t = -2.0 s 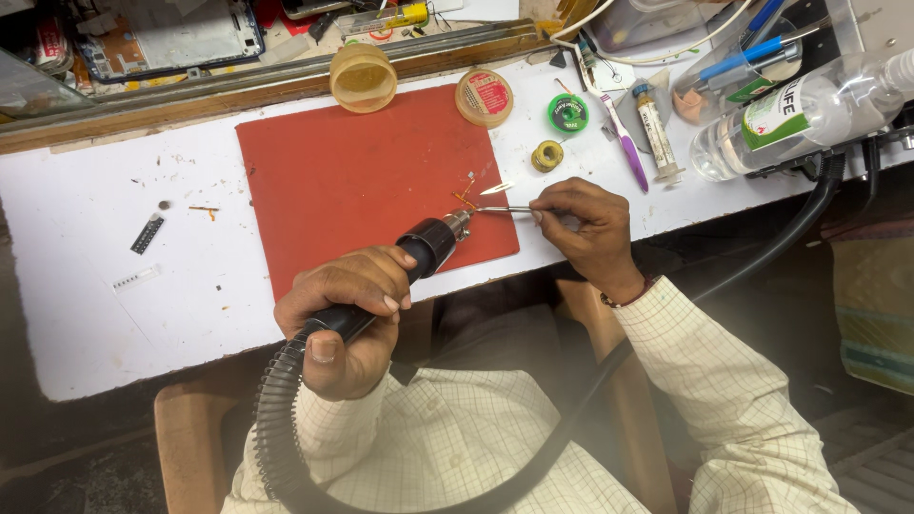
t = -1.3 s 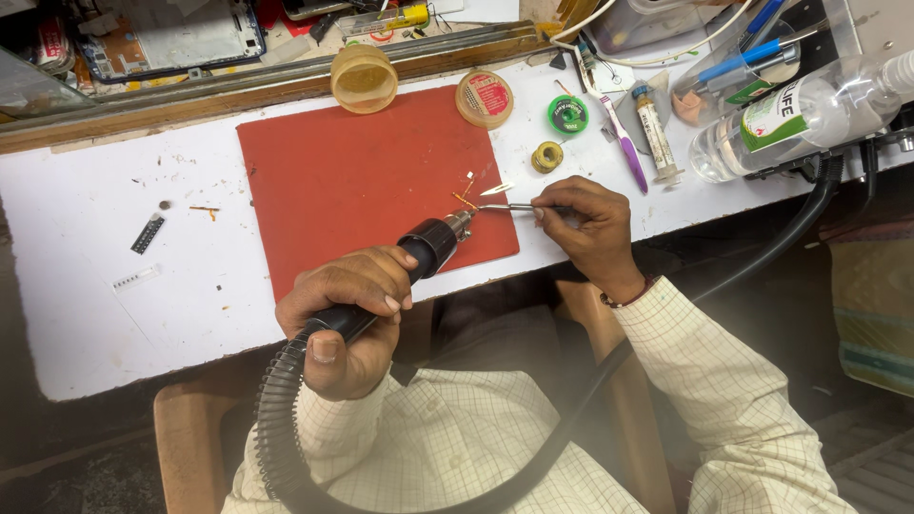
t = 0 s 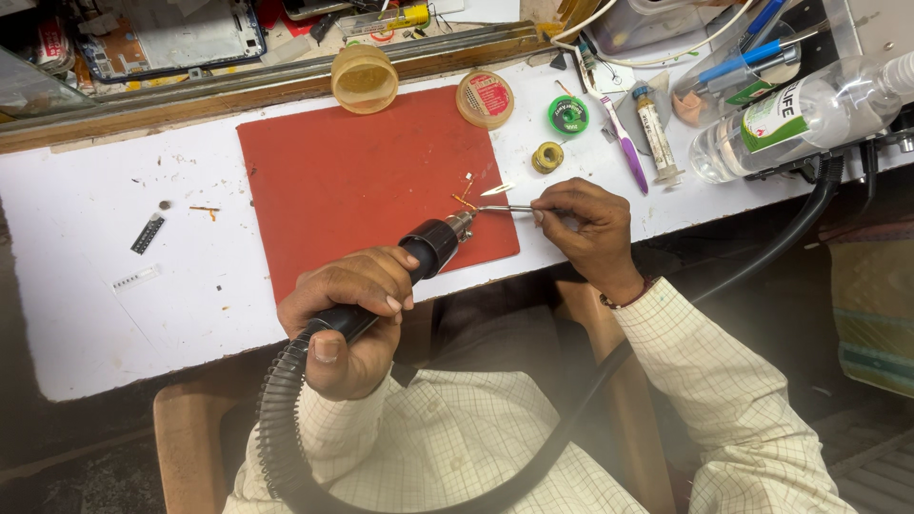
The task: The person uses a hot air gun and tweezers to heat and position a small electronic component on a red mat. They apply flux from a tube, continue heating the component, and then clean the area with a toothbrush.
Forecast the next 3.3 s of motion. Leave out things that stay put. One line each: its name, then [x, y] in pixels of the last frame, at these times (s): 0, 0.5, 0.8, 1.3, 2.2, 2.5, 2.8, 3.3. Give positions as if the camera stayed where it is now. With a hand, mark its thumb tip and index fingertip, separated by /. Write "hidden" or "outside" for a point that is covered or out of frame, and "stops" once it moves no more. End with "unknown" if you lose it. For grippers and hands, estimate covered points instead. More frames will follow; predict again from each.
metal tweezers: [526, 208] [526, 210] [526, 210] [525, 209] [526, 210] [526, 210] [528, 210] [589, 161]
left hand: [325, 345]/[385, 309] [327, 339]/[386, 306] [326, 339]/[386, 306] [328, 337]/[388, 305] [327, 339]/[388, 306] [328, 341]/[388, 305] [325, 344]/[385, 308] [310, 357]/[375, 318]
right hand: [540, 212]/[534, 204] [539, 212]/[534, 204] [540, 212]/[535, 204] [541, 212]/[534, 204] [539, 211]/[535, 205] [542, 213]/[535, 205] [542, 213]/[538, 206] [597, 177]/[600, 151]

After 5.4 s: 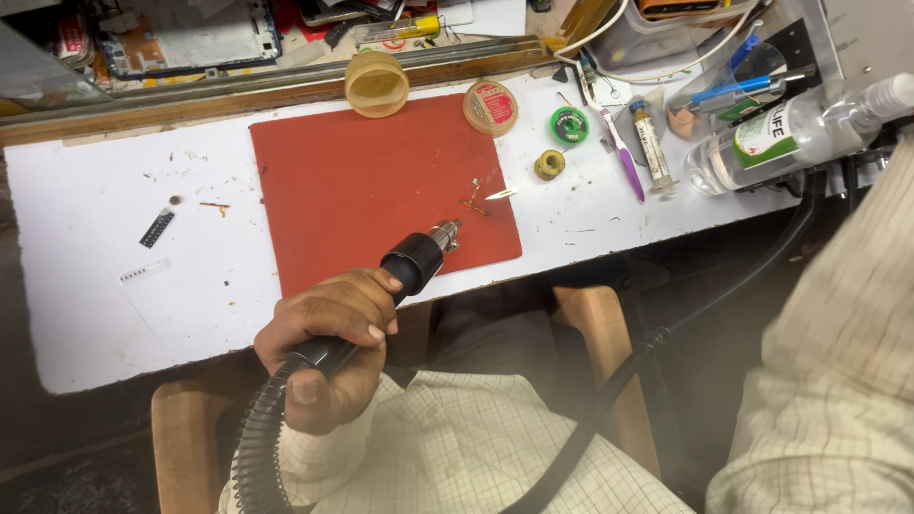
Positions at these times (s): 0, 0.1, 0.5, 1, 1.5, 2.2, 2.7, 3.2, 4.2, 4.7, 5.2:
black hot air gun: [390, 286] [391, 289] [373, 305] [378, 303] [407, 276] [419, 264] stops
left hand: [305, 380]/[366, 340] [305, 391]/[367, 347] [286, 416]/[358, 365] [297, 406]/[365, 361] [335, 358]/[392, 320] [347, 337]/[399, 307] stops

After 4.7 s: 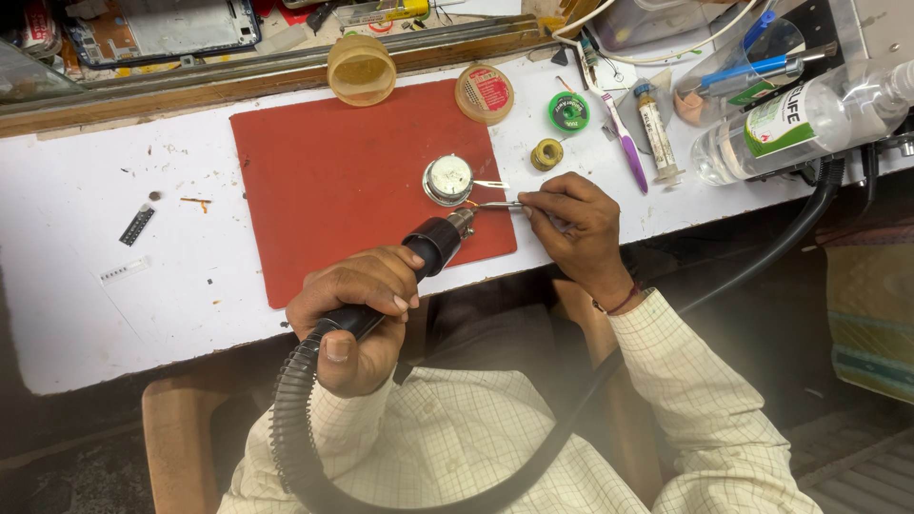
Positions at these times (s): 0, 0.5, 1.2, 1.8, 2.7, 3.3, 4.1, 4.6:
black hot air gun: [410, 266] [410, 265] [411, 265] [412, 271] [379, 283] [360, 273] [355, 264] [326, 256]
metal tweezers: [517, 206] [533, 195] [555, 181] stops
flux syringe tube: [656, 134] [656, 134] [656, 134] [658, 121] [493, 348] [490, 382] [491, 365] [510, 341]
small blue syringe cap: [643, 89] [643, 89] [643, 89] [648, 83] [392, 363] [371, 369] [379, 355] [359, 337]
left hand: [336, 345]/[392, 308] [337, 344]/[391, 308] [335, 353]/[392, 313] [350, 361]/[397, 318] [395, 388]/[392, 333] [381, 407]/[380, 345] [379, 393]/[371, 330] [380, 375]/[369, 320]

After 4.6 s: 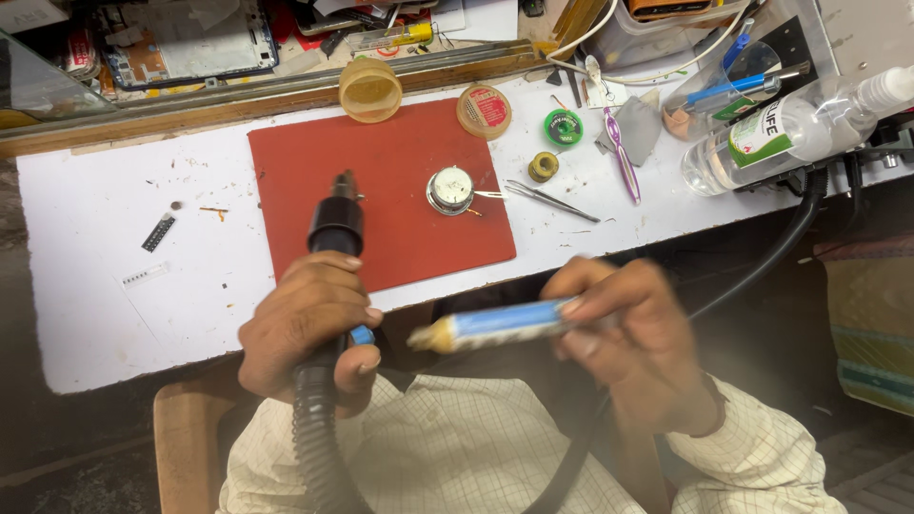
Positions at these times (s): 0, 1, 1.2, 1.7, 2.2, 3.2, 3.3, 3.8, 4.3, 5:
black hot air gun: [334, 248] [333, 268] [331, 271] [344, 270] [358, 276] [358, 280] [359, 280] [355, 277] stops
flux syringe tube: [500, 326] [477, 194] [555, 99] [570, 136] [556, 203] [552, 206] [552, 208] [538, 203] [531, 202] [525, 202]
small blue syringe cap: [361, 336] hidden hidden hidden [548, 146] stops
left hand: [381, 353]/[371, 310] [385, 403]/[371, 341] [375, 363]/[362, 345] [381, 365]/[358, 353] [383, 364]/[361, 363] [387, 374]/[364, 362] [391, 379]/[368, 366] [387, 380]/[365, 361] [385, 370]/[362, 360] [381, 378]/[360, 361]
right hand: [573, 337]/[587, 305] [490, 203]/[494, 168] [560, 111]/[567, 94] [596, 132]/[602, 127] [595, 183]/[592, 190] [588, 185]/[586, 194] [587, 185]/[586, 194] [572, 184]/[575, 193] [560, 183]/[565, 190] [551, 181]/[559, 191]

